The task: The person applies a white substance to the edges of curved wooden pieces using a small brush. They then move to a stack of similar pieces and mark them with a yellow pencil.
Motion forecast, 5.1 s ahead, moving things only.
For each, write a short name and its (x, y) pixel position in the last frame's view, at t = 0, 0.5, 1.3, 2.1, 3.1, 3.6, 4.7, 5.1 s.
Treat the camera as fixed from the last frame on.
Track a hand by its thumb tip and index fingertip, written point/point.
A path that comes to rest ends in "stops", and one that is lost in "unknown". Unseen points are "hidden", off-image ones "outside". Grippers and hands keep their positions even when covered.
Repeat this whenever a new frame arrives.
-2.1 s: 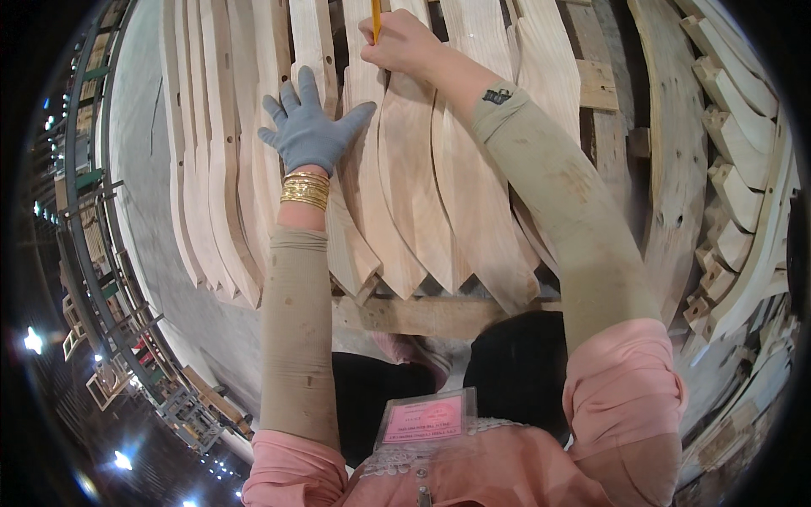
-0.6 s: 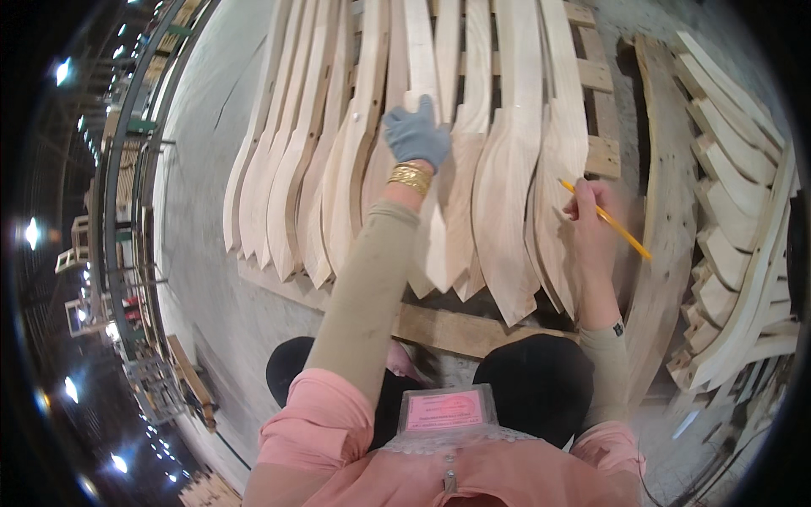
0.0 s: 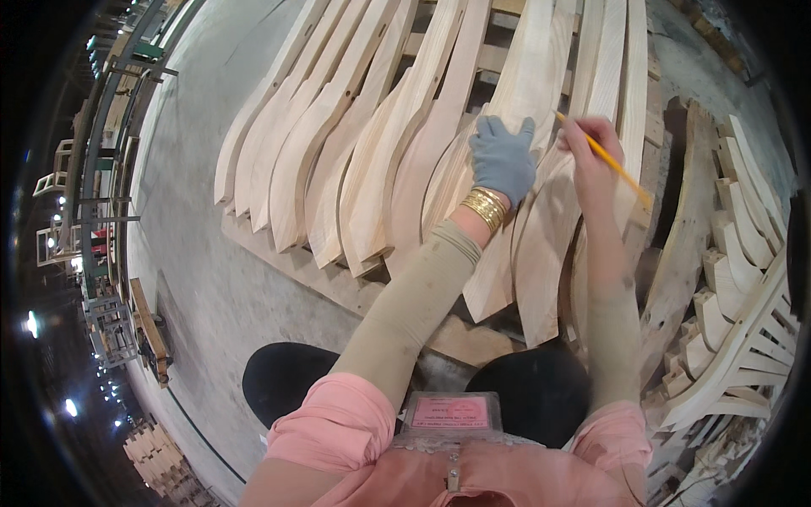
yellow pencil: (604, 156) (472, 70) (449, 108) hidden (651, 321) (659, 309) (447, 68) (430, 88)
curved pale wooden piece: (522, 112) (495, 192) (495, 192) (495, 192) (495, 192) hidden hidden hidden
curved pale wooden piece: (412, 99) (412, 99) (412, 99) (412, 99) (416, 92) (513, 121) (511, 164) (511, 164)
left hand: (537, 153)/(526, 120) (498, 178)/(460, 138) (497, 180)/(459, 138) (501, 180)/(463, 136) (435, 123)/(389, 95) (534, 171)/(480, 134) (423, 160)/(389, 131) (425, 159)/(391, 130)
right hand: (568, 121)/(570, 126) (447, 89)/(459, 90) (446, 89)/(449, 84) (450, 85)/(456, 81) (644, 280)/(634, 286) (645, 255)/(639, 257) (417, 89)/(427, 91) (418, 90)/(429, 93)

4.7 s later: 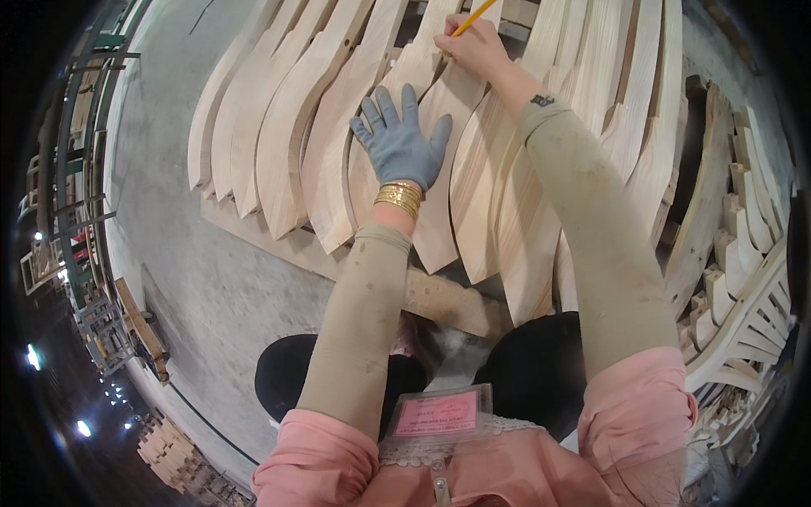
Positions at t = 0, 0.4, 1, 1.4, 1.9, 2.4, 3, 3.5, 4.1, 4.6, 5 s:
yellow pencil: (473, 16) (453, 37) (557, 94) (635, 163) (705, 264) (683, 340) (566, 495) (606, 397) (473, 27) (412, 14) (395, 30)
curved pale wooden piece: (323, 61) (323, 61) (323, 61) (323, 61) (323, 61) (319, 57) (335, 17) (397, 26) (442, 115) stops
right hand: (436, 38)/(448, 40) (439, 39)/(451, 42) (437, 41)/(444, 41) outside (701, 226)/(688, 217) (692, 295)/(691, 278) (608, 453)/(617, 438) (630, 337)/(637, 318) (422, 6)/(414, 31) (379, 35)/(396, 37) (383, 38)/(392, 35)

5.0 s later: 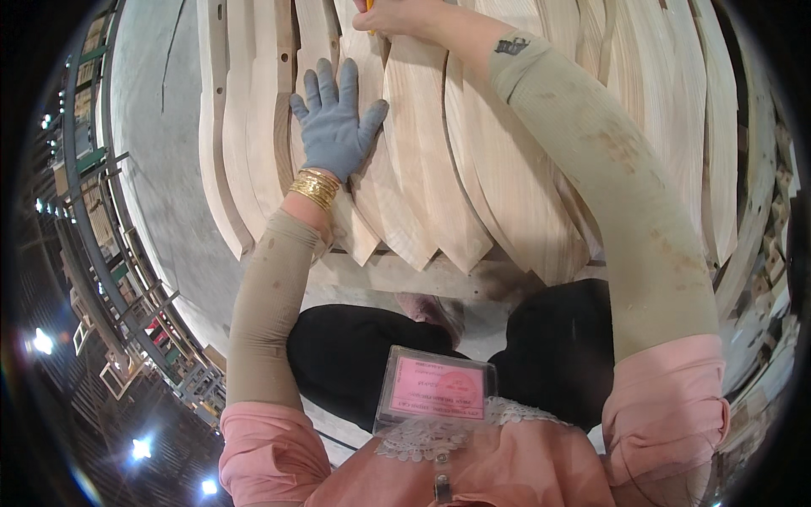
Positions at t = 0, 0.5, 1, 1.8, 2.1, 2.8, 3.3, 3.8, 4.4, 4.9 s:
yellow pencil: (369, 4) (366, 4) hidden hidden hidden hidden outside (351, 10) (352, 7) outside
right hand: (360, 18)/(368, 10) (358, 14)/(368, 9) (360, 6)/(374, 1) (320, 24)/(329, 17) (321, 26)/(330, 19) outside (317, 24)/(333, 19) (327, 23)/(345, 18) (328, 20)/(349, 15) outside

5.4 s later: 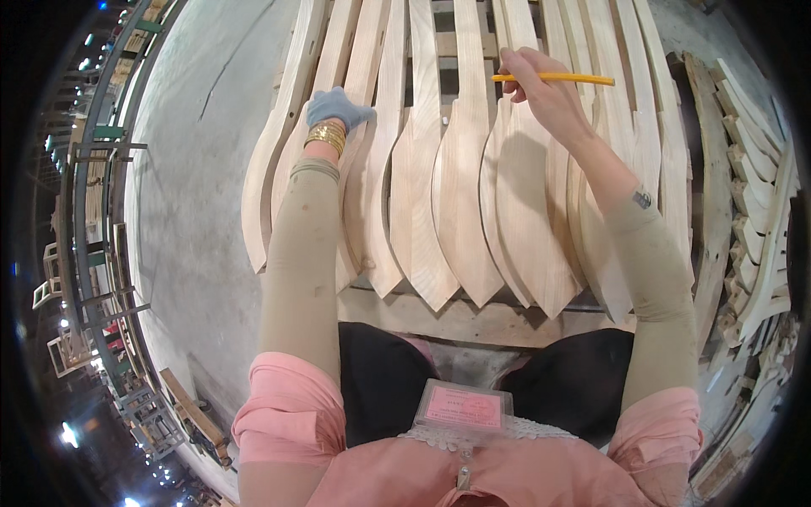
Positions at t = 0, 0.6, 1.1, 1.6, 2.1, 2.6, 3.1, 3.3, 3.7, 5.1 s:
yellow pencil: (555, 77) (558, 65) (400, 74) (379, 87) (376, 91) (420, 68) (497, 38) (596, 126) (597, 182) (566, 298)
curved pale wooden piece: (356, 91) (466, 88) (472, 109) (472, 109) (472, 109) (472, 109) (472, 109) (472, 109) (472, 109) hidden
curved pale wooden piece: (323, 82) (323, 82) (323, 82) (323, 82) (323, 82) (323, 82) (323, 82) (257, 189) (257, 179) (468, 163)
left hand: (373, 113)/(338, 103) (469, 113)/(432, 102) (387, 170)/(364, 138) unknown
right hand: (504, 53)/(505, 76) (497, 47)/(505, 58) (363, 90)/(378, 93) (361, 97)/(371, 97) (360, 95)/(369, 92) (360, 95)/(372, 94) (441, 63)/(463, 71) (540, 117)/(557, 130) (546, 164)/(555, 172) (540, 297)/(560, 263)

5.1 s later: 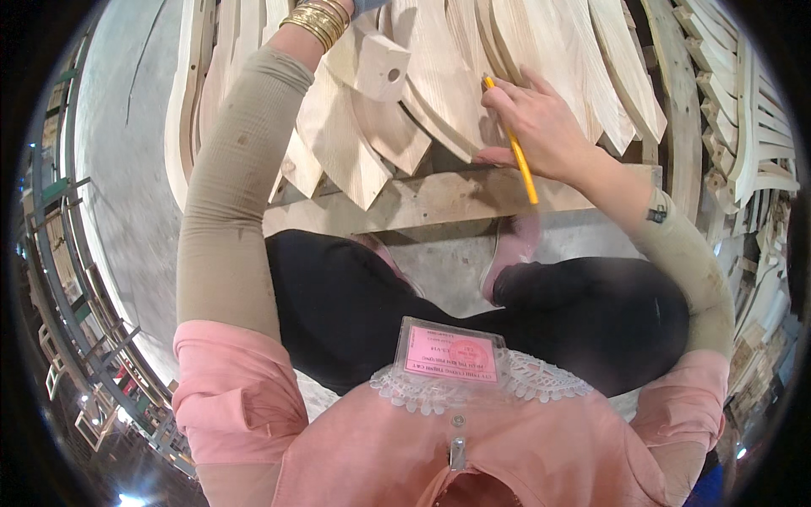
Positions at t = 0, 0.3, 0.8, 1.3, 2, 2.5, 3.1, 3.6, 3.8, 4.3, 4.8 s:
yellow pencil: (512, 139) (471, 120) (456, 78) (531, 16) outside (459, 20) (624, 65) (438, 40) (310, 44) (366, 156) (366, 161)
curved pale wooden piece: (361, 32) (359, 44) (358, 35) (407, 25) outside outside outside outside stops
left hand: outside outside outside outside (358, 91)/(295, 72) outside outside (404, 63)/(348, 27) (317, 55)/(291, 28) (307, 108)/(277, 76) unknown
right hand: (480, 146)/(491, 100) (459, 125)/(451, 78) (440, 72)/(440, 28) outside outside (424, 41)/outside (573, 34)/(578, 6) (335, 36)/(344, 29) (252, 91)/(263, 92) (326, 161)/(344, 166) (329, 162)/(349, 168)

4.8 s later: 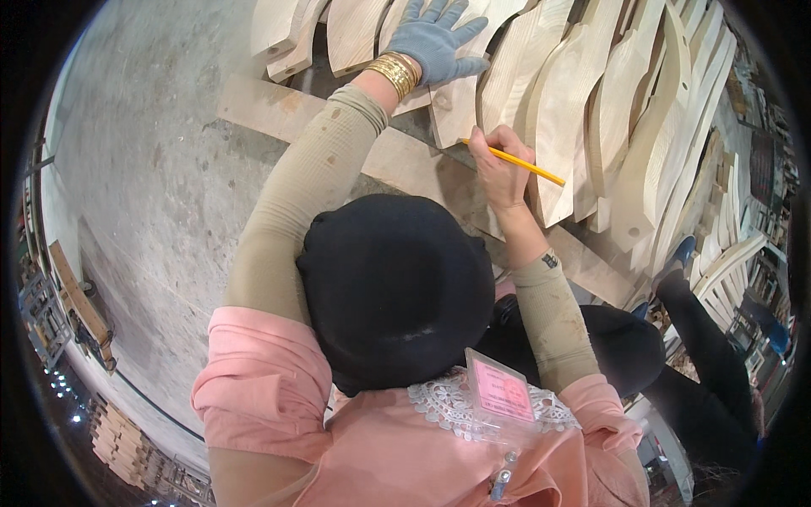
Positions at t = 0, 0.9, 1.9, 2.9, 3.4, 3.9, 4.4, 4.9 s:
yellow pencil: (513, 160) (517, 158) (474, 111) (472, 113) (535, 97) (458, 104) (443, 111) (457, 107)
right hand: (476, 129)/(488, 149) (478, 130)/(490, 149) (431, 93)/(443, 107) (428, 94)/(440, 110) (457, 66)/(453, 79) (413, 97)/(425, 107) (399, 105)/(409, 115) (415, 97)/(425, 108)

